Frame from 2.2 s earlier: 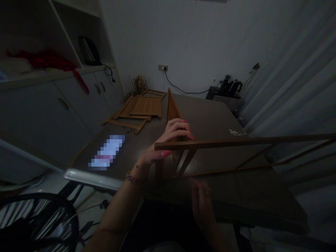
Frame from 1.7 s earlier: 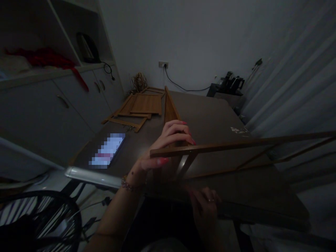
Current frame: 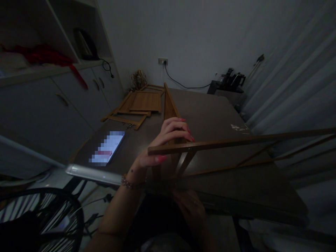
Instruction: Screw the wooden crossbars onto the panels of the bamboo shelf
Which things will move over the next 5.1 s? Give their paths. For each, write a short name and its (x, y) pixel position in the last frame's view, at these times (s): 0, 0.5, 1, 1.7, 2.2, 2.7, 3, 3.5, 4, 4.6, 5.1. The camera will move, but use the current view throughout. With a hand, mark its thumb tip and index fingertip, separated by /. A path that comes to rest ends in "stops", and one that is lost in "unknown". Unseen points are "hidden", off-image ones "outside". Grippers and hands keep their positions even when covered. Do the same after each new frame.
right hand: (178, 200)/(173, 192) (178, 200)/(173, 191) (179, 200)/(174, 191) (175, 202)/(171, 194) (176, 201)/(172, 202) (173, 200)/(168, 198) (173, 201)/(169, 197) (181, 199)/(177, 196) (180, 197)/(178, 200) (172, 198)/(172, 199) (173, 203)/(170, 196)

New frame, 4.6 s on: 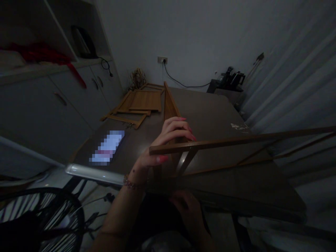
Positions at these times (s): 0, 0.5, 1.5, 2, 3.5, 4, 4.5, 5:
left hand: (169, 164)/(193, 142) (160, 161)/(194, 142) (171, 162)/(193, 142) (159, 160)/(194, 142) (159, 162)/(194, 143) (159, 161)/(194, 142) (164, 167)/(194, 142) (164, 166)/(194, 141)
right hand: (172, 197)/(172, 198) (174, 201)/(170, 195) (178, 196)/(171, 190) (179, 198)/(177, 194) (176, 201)/(171, 192) (175, 200)/(170, 192) (174, 200)/(172, 194) (174, 201)/(173, 194)

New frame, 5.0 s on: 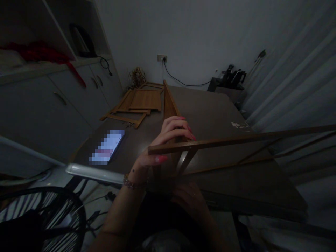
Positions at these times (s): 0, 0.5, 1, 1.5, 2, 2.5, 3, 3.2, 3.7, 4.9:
left hand: (163, 166)/(194, 141) (170, 162)/(193, 141) (173, 162)/(193, 140) (171, 162)/(194, 141) (165, 163)/(194, 141) (160, 164)/(194, 141) (163, 165)/(193, 141) (171, 161)/(192, 140) (175, 160)/(192, 139) (160, 162)/(193, 141)
right hand: (175, 200)/(174, 193) (173, 199)/(171, 193) (174, 196)/(167, 193) (176, 196)/(170, 193) (181, 198)/(173, 191) (180, 201)/(174, 194) (176, 198)/(174, 194) (178, 195)/(180, 192) (178, 193)/(180, 195) (177, 197)/(174, 194)

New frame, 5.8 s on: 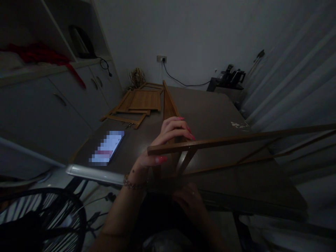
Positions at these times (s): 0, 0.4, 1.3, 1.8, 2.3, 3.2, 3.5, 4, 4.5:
left hand: (163, 166)/(193, 141) (164, 167)/(194, 141) (164, 166)/(193, 141) (163, 165)/(193, 142) (160, 163)/(193, 141) (163, 166)/(193, 142) (160, 164)/(193, 141) (172, 163)/(193, 142) (159, 164)/(193, 141)

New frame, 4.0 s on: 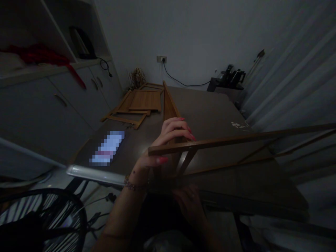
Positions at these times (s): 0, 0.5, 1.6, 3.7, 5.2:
bamboo shelf panel: (171, 111) (171, 111) (170, 112) (173, 121) (171, 116)
left hand: (172, 164)/(193, 142) (160, 164)/(194, 142) (160, 162)/(194, 142) unknown
right hand: (178, 195)/(173, 193) (179, 195)/(174, 197) (176, 197)/(174, 200) (179, 198)/(175, 195) (181, 197)/(178, 196)

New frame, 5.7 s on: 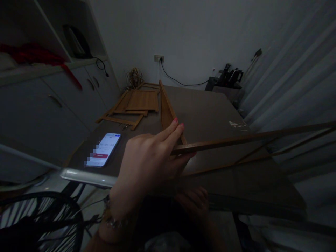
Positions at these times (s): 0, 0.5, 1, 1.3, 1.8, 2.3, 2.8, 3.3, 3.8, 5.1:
right hand: (181, 199)/(179, 198) (178, 199)/(179, 200) (178, 198)/(179, 197) (179, 197)/(178, 194) (179, 200)/(172, 198) (174, 198)/(170, 195) (178, 198)/(169, 194) (177, 200)/(169, 194) (173, 199)/(171, 194) (170, 200)/(171, 195)

